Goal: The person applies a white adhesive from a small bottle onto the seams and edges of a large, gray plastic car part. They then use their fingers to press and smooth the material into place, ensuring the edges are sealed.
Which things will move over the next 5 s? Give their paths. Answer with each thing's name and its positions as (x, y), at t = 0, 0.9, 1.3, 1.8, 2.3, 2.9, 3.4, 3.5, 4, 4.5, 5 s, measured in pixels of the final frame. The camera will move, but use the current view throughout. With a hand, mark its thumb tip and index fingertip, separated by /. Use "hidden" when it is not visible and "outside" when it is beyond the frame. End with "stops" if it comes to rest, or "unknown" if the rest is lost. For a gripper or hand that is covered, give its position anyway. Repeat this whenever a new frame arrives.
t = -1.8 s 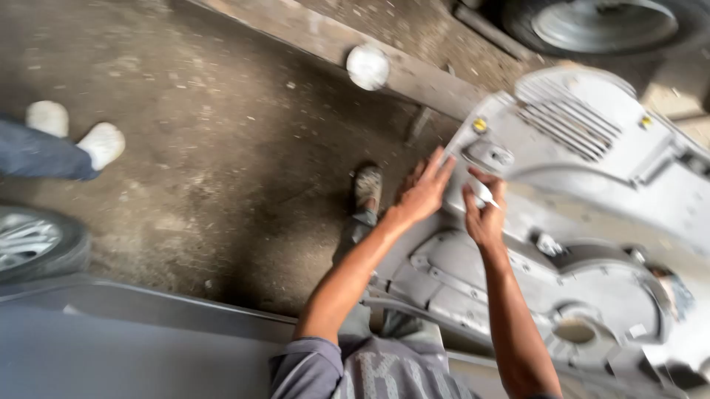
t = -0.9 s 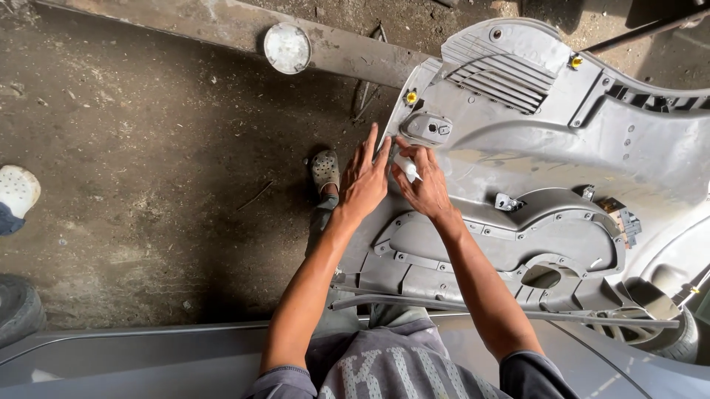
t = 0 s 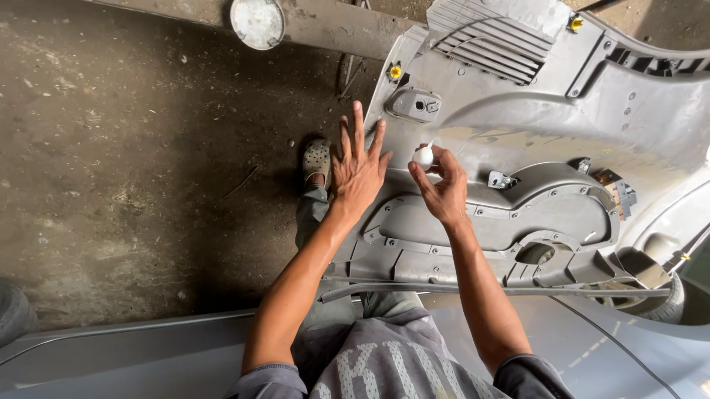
left hand: (388, 154)/(382, 117) (388, 160)/(383, 122) (389, 158)/(383, 118) (386, 159)/(372, 122) (355, 157)/(352, 148) stops

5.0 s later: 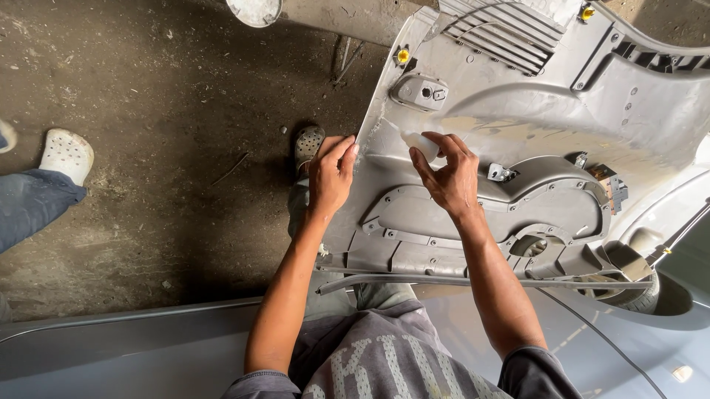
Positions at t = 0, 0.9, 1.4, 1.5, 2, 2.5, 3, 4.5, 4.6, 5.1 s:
small white glue bottle: (420, 145) (420, 136) (421, 136) (421, 135) (419, 138) (418, 142) (420, 138) (431, 109) stops
left hand: (355, 146)/(353, 138) (355, 147)/(352, 139) (356, 147)/(354, 138) (355, 147)/(353, 138) (355, 147)/(353, 139) (356, 147)/(353, 138) (356, 147)/(353, 138) (368, 116)/(364, 105) stops
right hand: (412, 151)/(424, 134) (411, 142)/(422, 125) (411, 141)/(423, 124) (413, 142)/(424, 124) (411, 144)/(422, 126) (409, 148)/(420, 131) (410, 146)/(421, 128) (420, 116)/(434, 98) stops

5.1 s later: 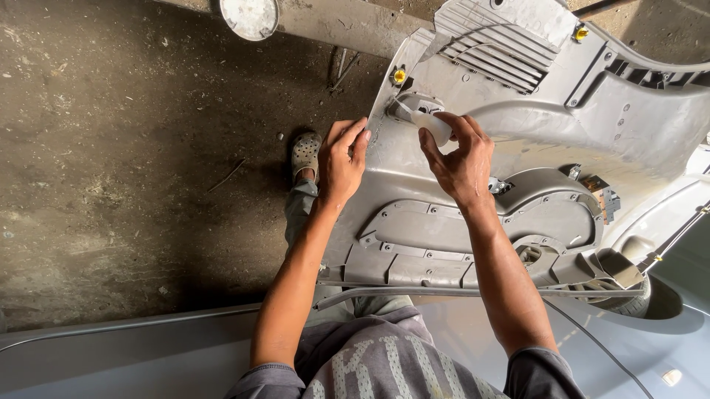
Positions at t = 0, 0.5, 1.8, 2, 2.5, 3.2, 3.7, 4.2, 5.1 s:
small white glue bottle: (432, 126) (429, 130) (443, 140) (452, 124) (453, 118) (454, 121) (456, 140) (305, 84) (294, 9)
left hand: (367, 132)/(364, 120) (368, 132)/(364, 119) (366, 124)/(366, 113) (377, 84)/(376, 71) (397, 62)/(393, 49) (412, 66)/(398, 35) (409, 63)/(400, 39) (287, 15)/(290, 13) (228, 24)/(213, 11)
right hand: (421, 132)/(435, 115) (418, 136)/(431, 116) (436, 147)/(442, 136) (451, 134)/(452, 121) (461, 127)/(459, 116) (462, 129)/(458, 120) (448, 151)/(459, 133) (299, 94)/(318, 80) (285, 36)/(301, 35)

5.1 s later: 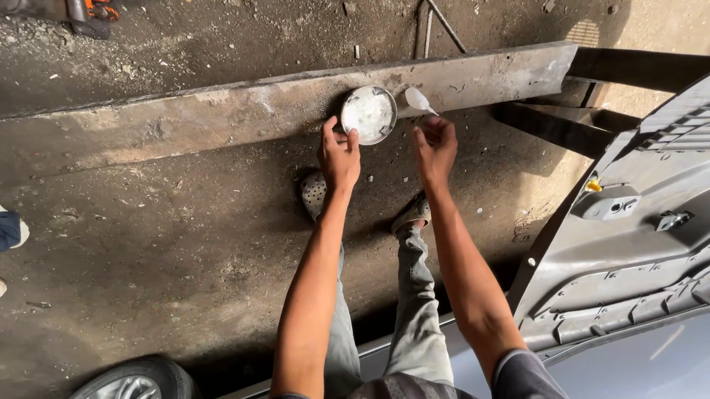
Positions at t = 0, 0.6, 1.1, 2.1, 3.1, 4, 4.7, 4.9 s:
left hand: (355, 132)/(336, 119) (350, 134)/(339, 123) (349, 134)/(339, 120) (443, 188)/(437, 175) (579, 163)/(568, 149) stops
right hand: (413, 129)/(428, 121) (387, 125)/(390, 111) (386, 127)/(387, 124) (564, 237)/(561, 233) (604, 172)/(608, 164) (601, 174)/(603, 167) (611, 187)/(606, 173) (611, 182)/(616, 175)

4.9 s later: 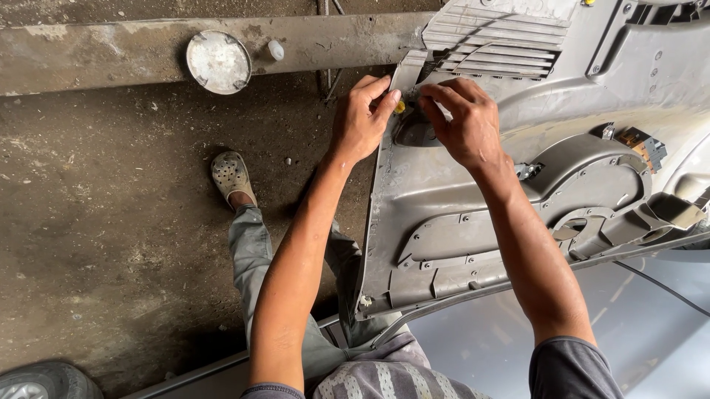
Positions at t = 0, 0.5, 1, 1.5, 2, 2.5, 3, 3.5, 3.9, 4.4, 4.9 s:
right hand: (422, 101)/(420, 89) (419, 94)/(422, 87) (409, 93)/(421, 83) (419, 105)/(414, 87) (424, 117)/(412, 94) (424, 118)/(413, 95) (425, 110)/(418, 86) (420, 107)/(412, 82) (419, 115)/(408, 87) (423, 107)/(413, 83) (422, 113)/(411, 87)

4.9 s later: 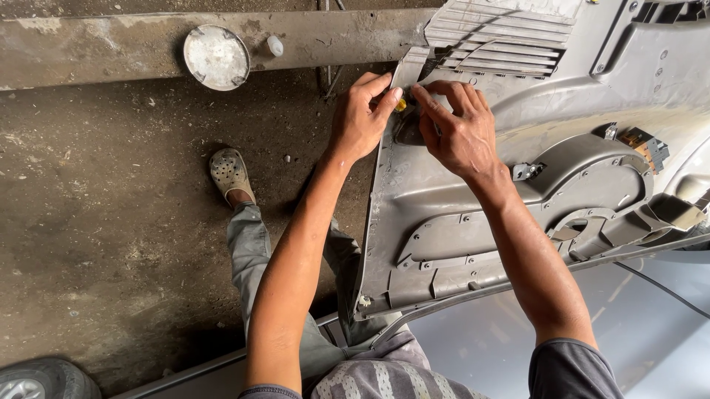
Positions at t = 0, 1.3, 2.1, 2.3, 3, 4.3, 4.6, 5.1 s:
small white glue bottle: (274, 45) (274, 45) (264, 44) (269, 43) (466, 130) (477, 115) stops
left hand: (399, 88)/(395, 75) (388, 92)/(388, 79) (206, 146)/(215, 137) (213, 141)/(222, 130) (380, 134)/(376, 103) (378, 139)/(381, 108) stops
right hand: (424, 113)/(413, 87) (412, 136)/(422, 135) (267, 57)/(283, 44) (270, 55)/(282, 48) (466, 141)/(474, 119) (467, 118)/(481, 98) stops

